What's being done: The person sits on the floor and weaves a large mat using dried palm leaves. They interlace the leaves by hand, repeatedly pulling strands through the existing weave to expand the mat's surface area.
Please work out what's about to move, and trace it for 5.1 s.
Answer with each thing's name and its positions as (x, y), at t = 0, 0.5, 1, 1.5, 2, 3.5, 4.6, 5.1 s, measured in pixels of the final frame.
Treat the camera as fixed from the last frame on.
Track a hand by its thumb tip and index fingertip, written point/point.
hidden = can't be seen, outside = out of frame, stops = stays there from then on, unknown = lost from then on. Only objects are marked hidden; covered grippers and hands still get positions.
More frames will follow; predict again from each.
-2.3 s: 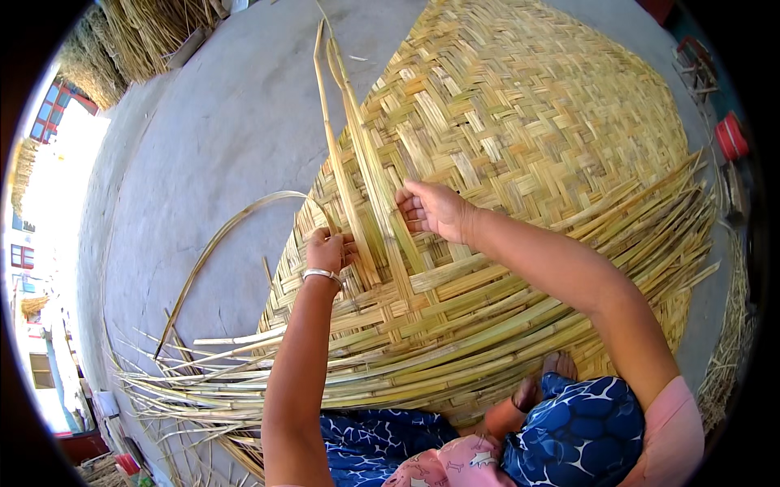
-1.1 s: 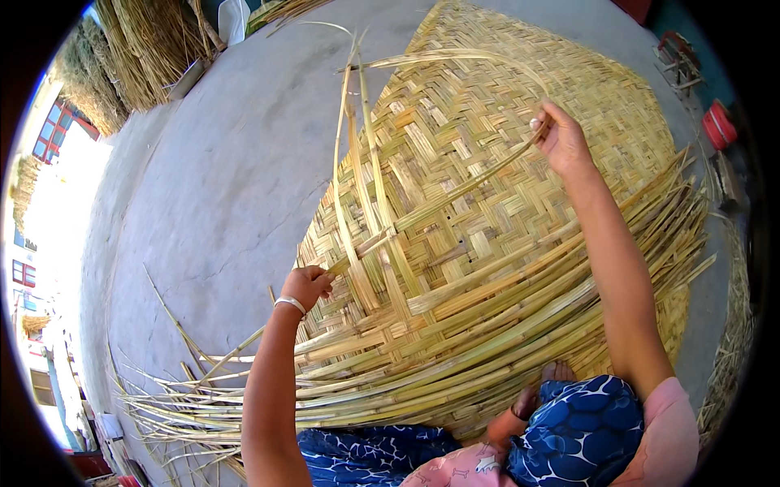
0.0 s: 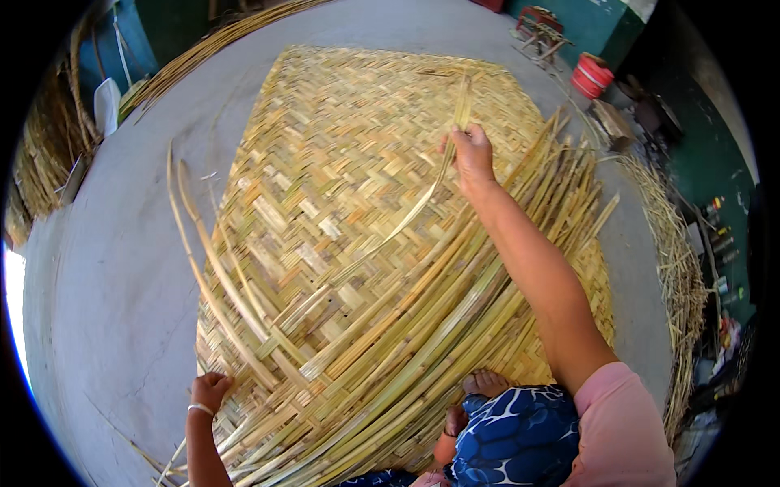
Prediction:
long green-yellow palm strip: (366, 256) (390, 229) (384, 235) (377, 258) (383, 251) (323, 339) (359, 294) (359, 294)
long pale yellow palm strip: hidden hidden hidden hidden hidden hidden (398, 364) (428, 461)
left hand: (228, 380)/(225, 380) (229, 389)/(227, 393) (230, 383)/(228, 389) (233, 372)/(229, 377) (242, 376)/(240, 383) (268, 377)/(260, 379) (328, 416)/(323, 421) (327, 449)/(365, 419)
right hand: (453, 126)/(452, 130) (488, 137)/(485, 140) (437, 153)/(434, 154) (426, 184)/(420, 186) (462, 173)/(454, 177) (334, 331)/(337, 325) (408, 345)/(399, 354) (408, 444)/(404, 456)

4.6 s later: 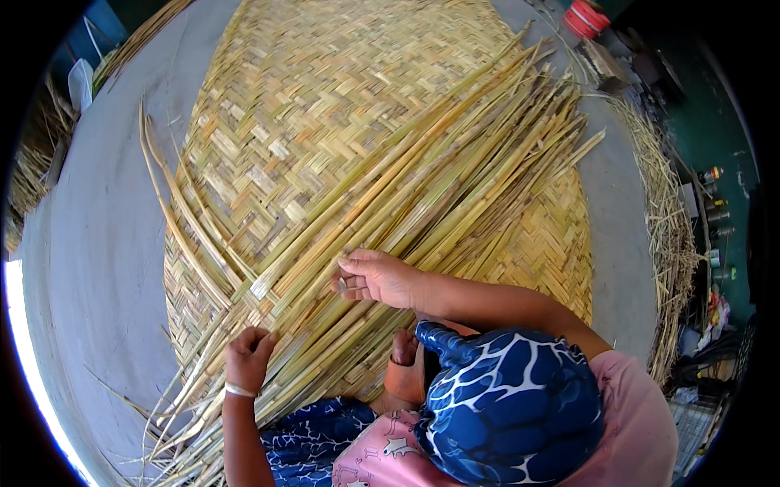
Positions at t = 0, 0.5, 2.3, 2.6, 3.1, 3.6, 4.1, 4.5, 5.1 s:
long pale yellow palm strip: (339, 280) (347, 385) (214, 245) (288, 270) (463, 210) (395, 198) (387, 120) (388, 114) (283, 256)
left hand: (273, 336)/(270, 342) (236, 357)/(288, 332) outside outside/(176, 486) (181, 451)/(186, 447) (188, 426)/(193, 418) (191, 418)/(195, 409) (189, 431)/(192, 422) (191, 333)/(186, 323)
right hand: (344, 258)/(338, 269) (308, 356)/(313, 372) unknown

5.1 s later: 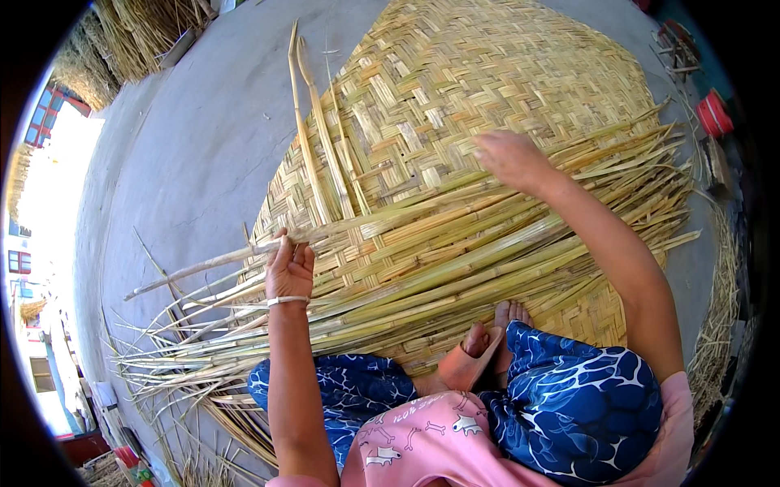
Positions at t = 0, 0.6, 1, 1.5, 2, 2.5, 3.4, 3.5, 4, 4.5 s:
long pale yellow palm strip: (408, 211) (382, 175) (393, 173) (385, 195) (373, 195) (372, 181) (375, 200) (372, 200) (379, 197) (373, 189)
bunch of short palm strand ends: (323, 131) (323, 131) (323, 133) (318, 125) (305, 121) (312, 136) (325, 129) stops
left hand: (283, 240)/(282, 229) (326, 192)/(328, 191) (341, 180)/(335, 185) (340, 168)/(331, 169) (310, 146)/(322, 154) (304, 158)/(306, 160) (317, 222)/(323, 234) (320, 221)/(326, 232) (334, 213)/(325, 213) (327, 208)/(321, 216)
right hand: (485, 151)/(482, 140) (371, 179)/(371, 178) (381, 168)/(379, 169) (374, 198)/(374, 192) (371, 196)/(364, 186) (372, 187)/(372, 186) (386, 197)/(394, 196) (387, 197)/(394, 196) (389, 195)/(395, 193) (385, 179)/(393, 179)

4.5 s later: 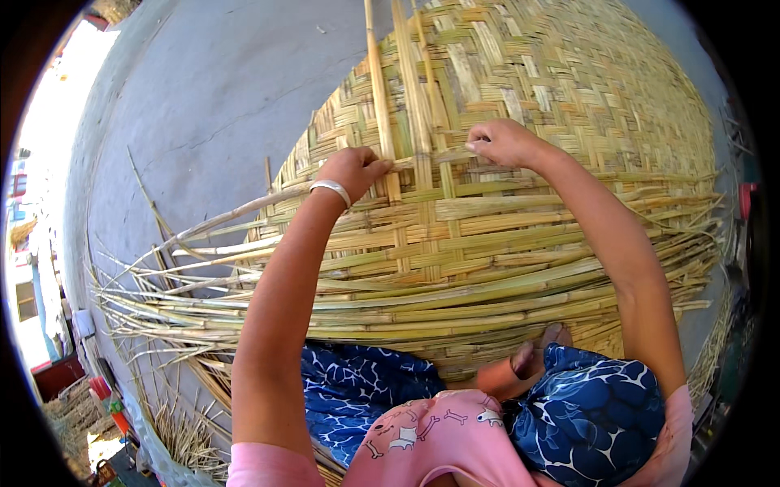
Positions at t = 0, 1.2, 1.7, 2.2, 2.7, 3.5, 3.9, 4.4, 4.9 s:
long pale yellow palm strip: (453, 156) (469, 176) (496, 171) (559, 146) (553, 150) (567, 164) (575, 163) (597, 128) (438, 178)
left hand: (390, 164)/(374, 169) (415, 187)/(389, 184) (415, 185)/(385, 174) (399, 184)/(372, 174) stops
right hand: (471, 149)/(478, 151) (495, 172)/(497, 162) (611, 196)/(596, 200) (624, 152)/(616, 149) (622, 139)/(619, 138) (658, 153)/(653, 149) (682, 167)/(675, 162) (671, 44)/(665, 35) (517, 189)/(527, 186)

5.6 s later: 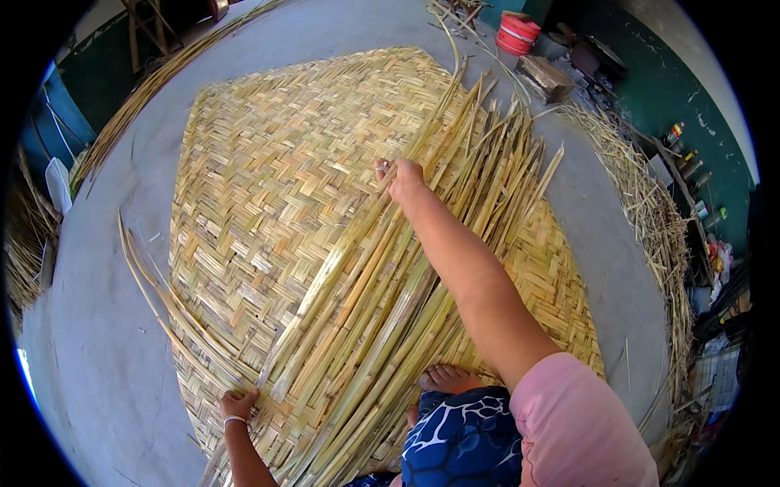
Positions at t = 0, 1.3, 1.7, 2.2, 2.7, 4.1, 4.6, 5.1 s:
long pale yellow palm strip: (327, 270) (287, 332) (273, 344) stops
left hand: (257, 393)/(242, 403) (252, 392)/(245, 400) (293, 452)/(286, 452) outside outside outside unknown
right hand: (398, 160)/(391, 159) (334, 327)/(319, 310) (374, 381)/(357, 373) (365, 363)/(348, 357) (355, 415)/(334, 412) (380, 442)/(372, 433) (379, 443)/(370, 436) outside

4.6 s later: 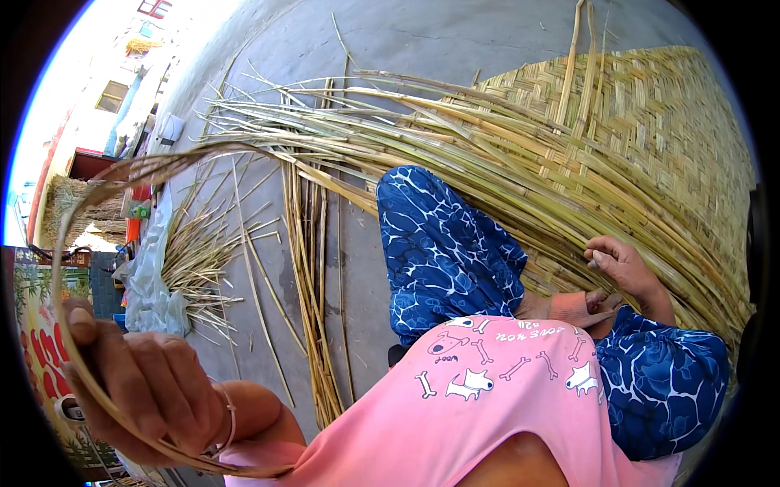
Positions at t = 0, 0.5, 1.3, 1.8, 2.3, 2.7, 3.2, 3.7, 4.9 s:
brownish split palm strip: (61, 274) (545, 342) (646, 276) (618, 261) (533, 187) (532, 266) (549, 272) (486, 118) (621, 163)
left hand: (79, 339)/(105, 284) (635, 264)/(617, 268) (440, 339)/(445, 326) (347, 384)/(349, 379) (289, 267)/(289, 262) (385, 310)/(374, 269) (351, 368)/(342, 363) (198, 90)/(194, 93) (598, 158)/(607, 152)
right hand: (593, 254)/(586, 246) (663, 208)/(623, 190) unknown

